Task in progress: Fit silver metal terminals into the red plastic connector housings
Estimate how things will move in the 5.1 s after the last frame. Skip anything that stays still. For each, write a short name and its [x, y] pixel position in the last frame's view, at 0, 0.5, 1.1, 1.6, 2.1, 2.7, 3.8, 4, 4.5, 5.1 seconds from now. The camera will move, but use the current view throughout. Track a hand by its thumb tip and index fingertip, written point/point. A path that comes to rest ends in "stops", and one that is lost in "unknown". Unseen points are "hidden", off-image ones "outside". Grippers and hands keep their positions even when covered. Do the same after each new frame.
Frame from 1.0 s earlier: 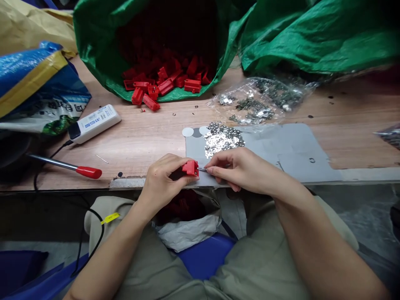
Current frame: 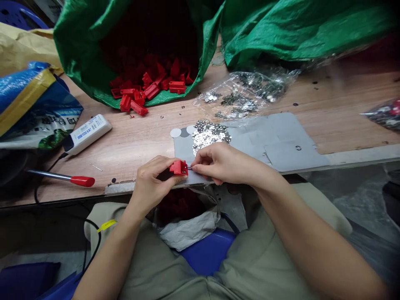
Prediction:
red plastic connector housing: [179, 168] [180, 168] [180, 168] [169, 161] [147, 158] [142, 157] [146, 156] [147, 157] [146, 160] hidden
small yellow-handled screwdriver: [193, 168] [198, 166] [197, 166] [196, 156] [164, 163] [159, 161] [167, 163] [160, 162] [175, 119] [185, 88]
left hand: [185, 173]/[185, 164] [186, 174]/[186, 164] [185, 173]/[187, 165] [178, 169]/[166, 154] [139, 148]/[152, 164] [129, 150]/[141, 164] [132, 150]/[142, 166] [135, 151]/[147, 166] [137, 153]/[150, 168] [200, 214]/[189, 203]
right hand: [196, 169]/[198, 175] [197, 166]/[197, 173] [196, 168]/[197, 174] [194, 159]/[189, 158] [164, 163]/[147, 150] [153, 161]/[147, 140] [160, 165]/[155, 148] [162, 164]/[145, 143] [158, 166]/[135, 160] [176, 93]/[177, 80]

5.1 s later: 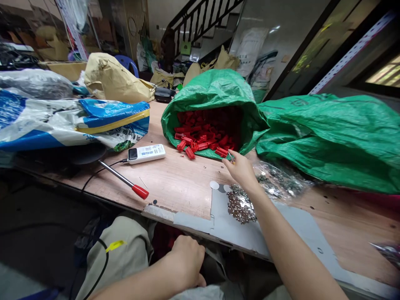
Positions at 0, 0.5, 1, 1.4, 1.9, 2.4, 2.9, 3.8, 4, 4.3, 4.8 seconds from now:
red plastic connector housing: [222, 152] [207, 192] [200, 199] [196, 195] [197, 195] [196, 196] [196, 196] [189, 203] [190, 204] [189, 206] [190, 215]
small yellow-handled screwdriver: [231, 159] [224, 198] hidden hidden hidden hidden hidden [233, 209] [230, 211] hidden hidden
small silver metal terminals: hidden hidden hidden hidden hidden hidden [248, 176] [208, 197] [211, 197] [212, 200] [215, 205]
left hand: [210, 285]/[202, 264] [207, 197]/[198, 177] [216, 206]/[197, 195] [212, 199]/[199, 191] [211, 197]/[204, 195] [209, 197]/[202, 194] [209, 196]/[202, 194] [207, 196]/[205, 201] [207, 196]/[205, 201] [206, 198]/[205, 204] [203, 206]/[209, 205]
right hand: [224, 160]/[226, 151] [212, 184]/[219, 198] [254, 178]/[258, 182] [258, 178]/[258, 177] [254, 180]/[256, 182] [255, 176]/[263, 180] [247, 172]/[254, 176] [219, 202]/[218, 203] [223, 205]/[218, 207] [226, 207]/[220, 207] [228, 212]/[223, 212]

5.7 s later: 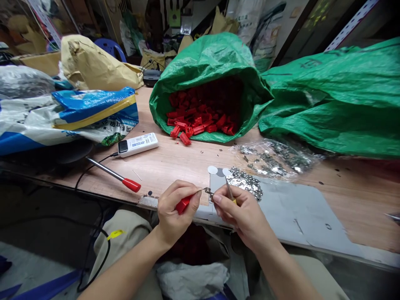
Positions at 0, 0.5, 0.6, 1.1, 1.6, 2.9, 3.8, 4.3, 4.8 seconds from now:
red plastic connector housing: [184, 204] [185, 204] [185, 204] [186, 205] [188, 208] [187, 207] [186, 205] [193, 213] [194, 211]
small yellow-handled screwdriver: [233, 200] [238, 207] [238, 207] [238, 206] [233, 214] [229, 202] [232, 208] [238, 203] [239, 209]
left hand: [198, 193]/[201, 192] [199, 193]/[201, 193] [199, 193]/[202, 193] [199, 193]/[202, 194] [201, 194]/[203, 197] [202, 197]/[203, 201] [202, 195]/[204, 200] [204, 199]/[208, 201] [204, 198]/[207, 202]
right hand: [212, 194]/[216, 203] [218, 196]/[219, 206] [218, 196]/[219, 206] [219, 194]/[217, 201] [216, 200]/[213, 206] [211, 197]/[206, 198] [220, 199]/[214, 198] [215, 198]/[217, 201] [220, 199]/[217, 198]

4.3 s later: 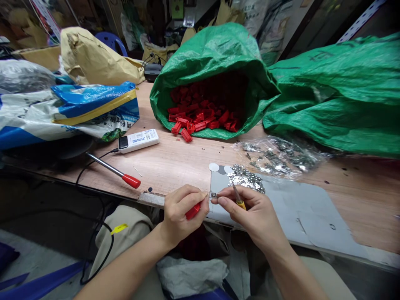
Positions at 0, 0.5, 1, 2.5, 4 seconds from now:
red plastic connector housing: [193, 211] [194, 208] [189, 199] [203, 186] [203, 204]
small yellow-handled screwdriver: [239, 201] [240, 208] hidden [238, 193] [229, 205]
small silver metal terminals: [213, 195] [213, 192] [208, 192] [215, 187] hidden
left hand: [205, 197]/[209, 199] [204, 196]/[207, 199] [205, 191]/[205, 199] [208, 194]/[207, 180] [211, 210]/[207, 200]
right hand: [216, 196]/[217, 198] [222, 197]/[218, 196] [223, 203]/[211, 204] [218, 187]/[223, 195] [210, 204]/[207, 205]

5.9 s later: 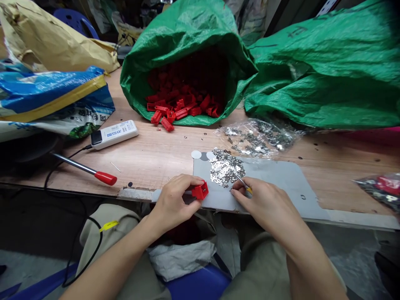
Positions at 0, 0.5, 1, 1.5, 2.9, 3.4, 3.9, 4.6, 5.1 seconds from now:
small yellow-handled screwdriver: [248, 190] [238, 183] [225, 181] [225, 181] [231, 183] [222, 193] [217, 191] [216, 190] [222, 192]
small flat silver metal plate: [231, 190] [218, 185] [206, 183] [206, 183] hidden hidden hidden hidden hidden
left hand: [195, 198]/[203, 186] [199, 194]/[205, 184] [197, 194]/[204, 186] [198, 193]/[205, 185] [201, 193]/[206, 185] stops
right hand: [238, 190]/[237, 193] [221, 184]/[222, 188] [206, 181]/[208, 174] [208, 185]/[207, 181] [215, 181]/[212, 181] [222, 193]/[216, 195] stops

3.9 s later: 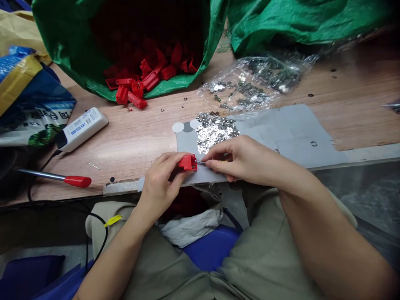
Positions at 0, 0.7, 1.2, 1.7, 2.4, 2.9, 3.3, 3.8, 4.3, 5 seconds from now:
red plastic connector housing: [189, 163] [189, 163] [188, 163] [189, 163] [189, 163] [185, 166] [158, 157] [146, 161] [188, 200] hidden
small yellow-handled screwdriver: [205, 163] [205, 162] [212, 163] [207, 163] [205, 164] [203, 161] [177, 164] hidden hidden [173, 164]
left hand: [188, 167]/[193, 157] [189, 168]/[193, 156] [188, 168]/[192, 156] [190, 168]/[193, 157] [189, 169]/[192, 158] [188, 170]/[185, 156] [145, 146]/[168, 157] [133, 151]/[154, 163] [196, 218]/[184, 201] [129, 146]/[146, 135]
right hand: [208, 163]/[202, 169] [208, 162]/[205, 170] [210, 163]/[205, 170] [208, 163]/[205, 169] [206, 166]/[207, 171] [202, 163]/[198, 167] [181, 165]/[162, 147] [170, 164]/[137, 159] unknown

